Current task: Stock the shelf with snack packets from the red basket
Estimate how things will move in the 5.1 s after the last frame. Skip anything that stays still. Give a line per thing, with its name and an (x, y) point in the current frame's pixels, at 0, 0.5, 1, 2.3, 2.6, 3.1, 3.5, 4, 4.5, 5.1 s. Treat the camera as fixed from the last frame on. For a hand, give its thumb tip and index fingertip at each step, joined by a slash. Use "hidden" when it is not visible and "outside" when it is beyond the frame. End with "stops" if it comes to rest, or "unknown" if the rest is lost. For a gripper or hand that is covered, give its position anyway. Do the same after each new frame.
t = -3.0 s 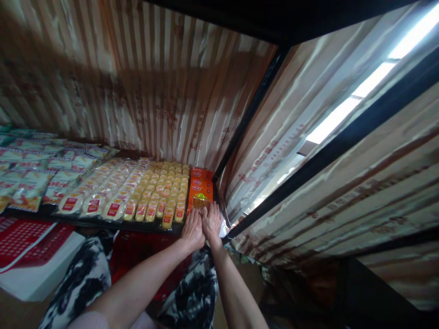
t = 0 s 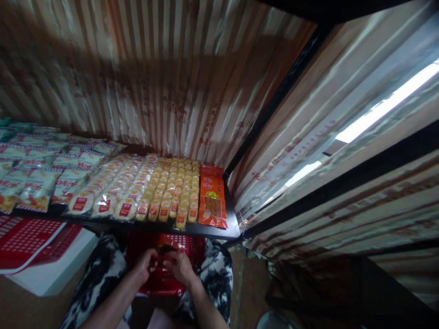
orange snack stick packet: (165, 254) (174, 267) (173, 274) (173, 264) (163, 266) (149, 263) (143, 262) (147, 273) (166, 270) (194, 269)
right hand: (165, 264)/(162, 260) (179, 254)/(183, 266) (182, 251)/(185, 257) (178, 291)/(174, 270) (161, 301)/(162, 272) (141, 300)/(148, 267) (139, 299)/(143, 270) (163, 272)/(163, 266) (186, 261)/(181, 270) (209, 263)/(206, 255)

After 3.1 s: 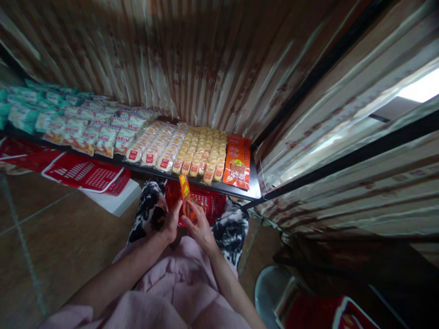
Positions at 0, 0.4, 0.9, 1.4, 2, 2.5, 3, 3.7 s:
orange snack stick packet: (187, 199) (183, 197) (185, 206) (200, 205) (221, 207) (239, 206) (248, 204) (239, 199)
right hand: (183, 217)/(186, 202) (182, 217)/(183, 202) (197, 206)/(196, 205) (215, 201)/(210, 208) (234, 206)/(231, 202) (244, 210)/(238, 202) (242, 213)/(240, 204) (250, 203)/(244, 198)

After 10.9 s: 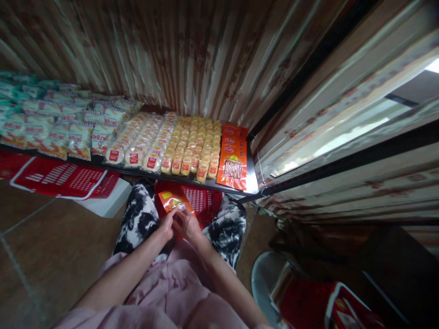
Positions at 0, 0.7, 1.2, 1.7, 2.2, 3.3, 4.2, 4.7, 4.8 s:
orange snack stick packet: (176, 206) (185, 215) (191, 214) (191, 213) (190, 207) (214, 208) (228, 201) (236, 185) (238, 183)
left hand: (179, 209)/(180, 209) (184, 215)/(185, 209) (182, 210)/(189, 205) (181, 205)/(190, 203) (181, 201)/(187, 196) (204, 223)/(203, 210) (214, 210)/(218, 202) (229, 195)/(233, 190) (232, 193)/(236, 189)
right hand: (175, 221)/(173, 215) (195, 208)/(194, 211) (205, 206)/(201, 211) (207, 205)/(206, 200) (193, 214)/(195, 201) (225, 215)/(221, 208) (240, 208)/(235, 202) (247, 191)/(242, 191) (249, 189)/(244, 188)

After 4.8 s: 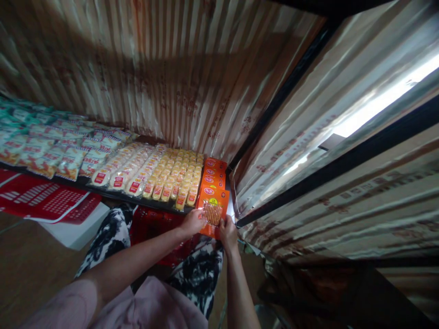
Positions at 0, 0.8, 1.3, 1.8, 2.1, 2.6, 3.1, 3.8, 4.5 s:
orange snack stick packet: (212, 212) (212, 201) (213, 200) (212, 195) stops
left hand: (206, 221)/(210, 217) (207, 209)/(209, 206) (210, 216)/(214, 207) (212, 221)/(212, 204) (214, 222)/(213, 205) (214, 217)/(214, 201) stops
right hand: (222, 218)/(219, 218) (224, 208)/(220, 208) (223, 208)/(222, 204) (214, 198)/(218, 191) (212, 197)/(216, 192) (214, 194)/(219, 191) (216, 195)/(220, 190) stops

